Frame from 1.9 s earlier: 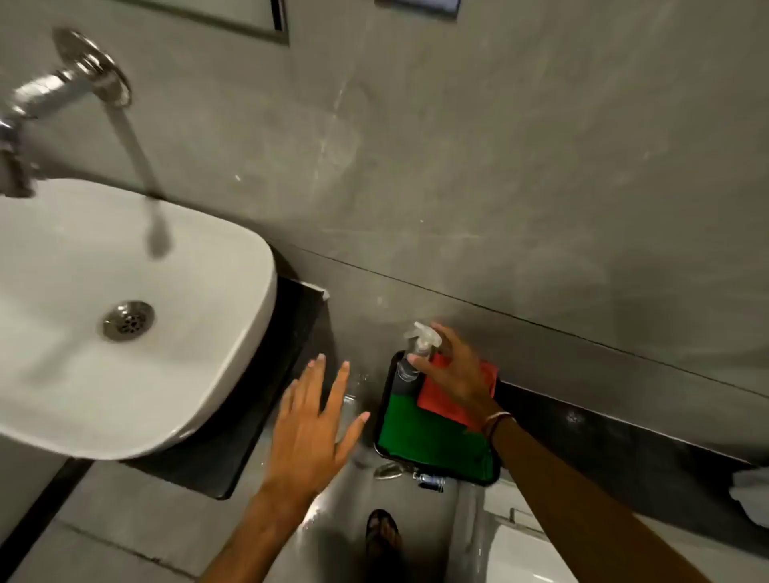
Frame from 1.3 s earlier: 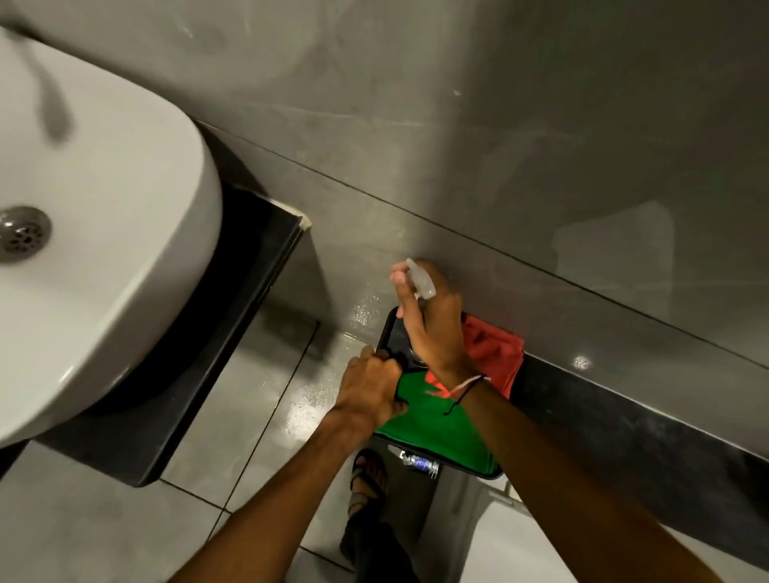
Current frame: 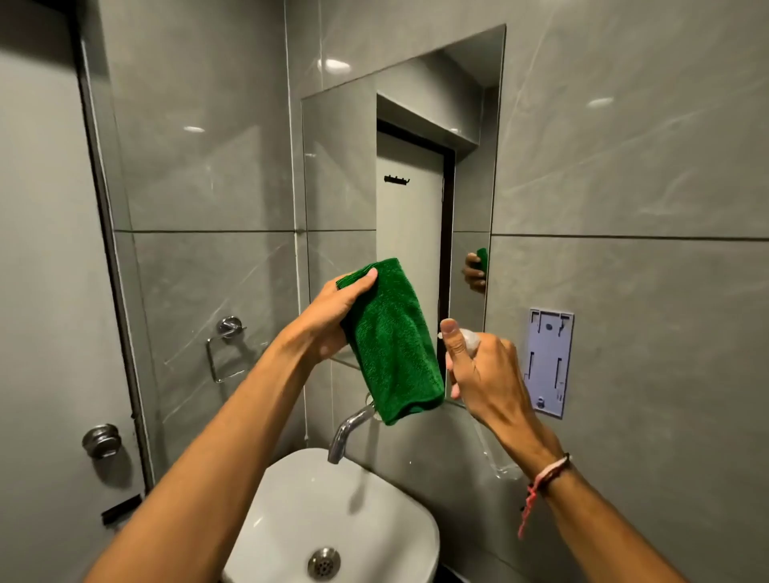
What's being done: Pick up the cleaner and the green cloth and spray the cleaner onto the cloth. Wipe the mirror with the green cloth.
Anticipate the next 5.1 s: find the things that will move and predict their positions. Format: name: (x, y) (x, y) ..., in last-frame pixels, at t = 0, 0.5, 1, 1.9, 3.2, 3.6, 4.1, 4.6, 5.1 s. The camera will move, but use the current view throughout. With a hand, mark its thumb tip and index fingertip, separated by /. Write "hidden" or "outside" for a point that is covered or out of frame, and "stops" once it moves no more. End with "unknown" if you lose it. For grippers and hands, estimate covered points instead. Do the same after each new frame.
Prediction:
clear spray bottle: (483, 403) (522, 517) outside outside outside outside stops
green cloth: (392, 340) (426, 392) (486, 519) (490, 529) (521, 559) (515, 552) (444, 367) (399, 205) (431, 76)
left hand: (380, 273)/(391, 281) (415, 325)/(426, 330) (471, 451)/(485, 457) (469, 475)/(480, 480) (504, 498)/(515, 506) (498, 490)/(509, 495) (372, 311)/(414, 313) (373, 193)/(398, 186) (442, 66)/(433, 33)
right hand: (452, 320)/(457, 367) (492, 416)/(481, 452) outside outside outside outside (435, 309)/(424, 314) (493, 192)/(507, 169) (496, 146)/(503, 104)

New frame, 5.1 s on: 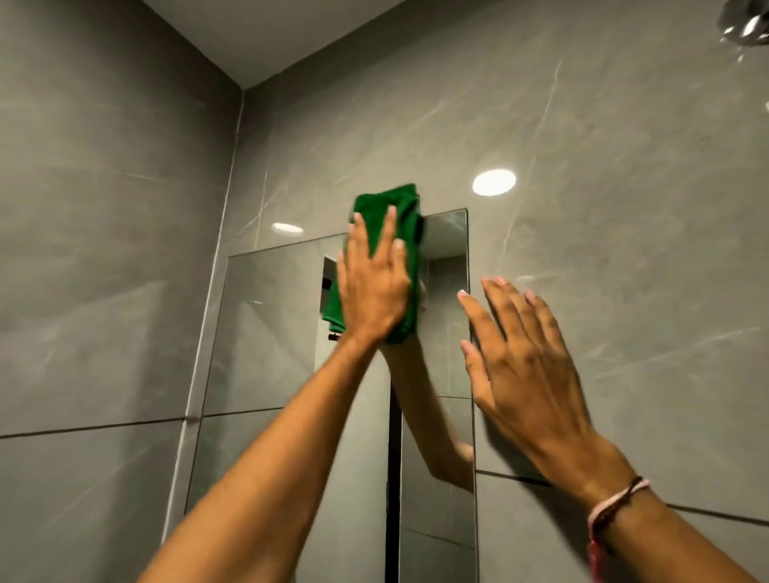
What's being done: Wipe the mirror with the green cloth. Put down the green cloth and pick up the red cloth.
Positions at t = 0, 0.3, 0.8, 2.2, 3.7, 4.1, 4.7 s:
green cloth: (382, 252) (252, 319) outside (414, 451) hidden hidden hidden
left hand: (395, 243)/(384, 211) (248, 306)/(236, 292) outside (459, 435)/(417, 394) outside unknown
right hand: (471, 343)/(474, 292) (458, 341)/(469, 283) (453, 373)/(463, 310) (579, 485)/(590, 394) unknown

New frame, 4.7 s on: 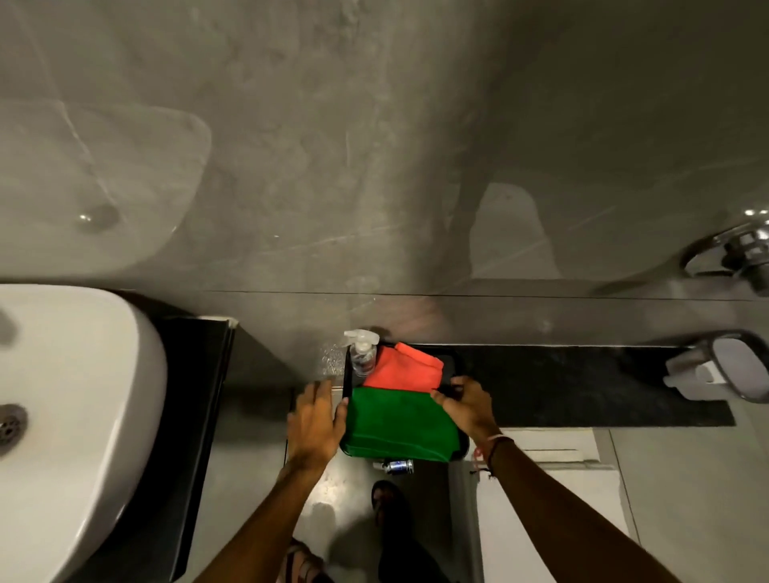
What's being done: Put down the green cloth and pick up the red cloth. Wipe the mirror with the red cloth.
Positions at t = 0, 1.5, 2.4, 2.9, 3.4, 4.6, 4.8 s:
red cloth: (404, 369) outside hidden hidden outside hidden outside
left hand: (342, 402)/(331, 386) outside unknown

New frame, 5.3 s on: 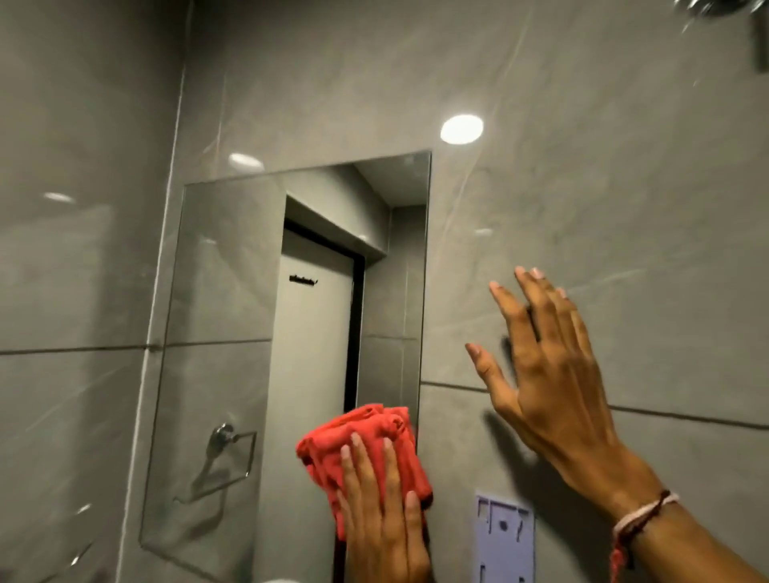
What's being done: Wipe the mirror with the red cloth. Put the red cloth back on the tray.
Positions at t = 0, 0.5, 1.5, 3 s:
red cloth: (364, 463) (420, 154) (565, 404) outside
left hand: (406, 486)/(388, 436) (456, 178)/(447, 127) (518, 434)/(499, 390) outside
right hand: (475, 343)/(501, 282) (497, 237)/(524, 175) (618, 384)/(609, 381) outside

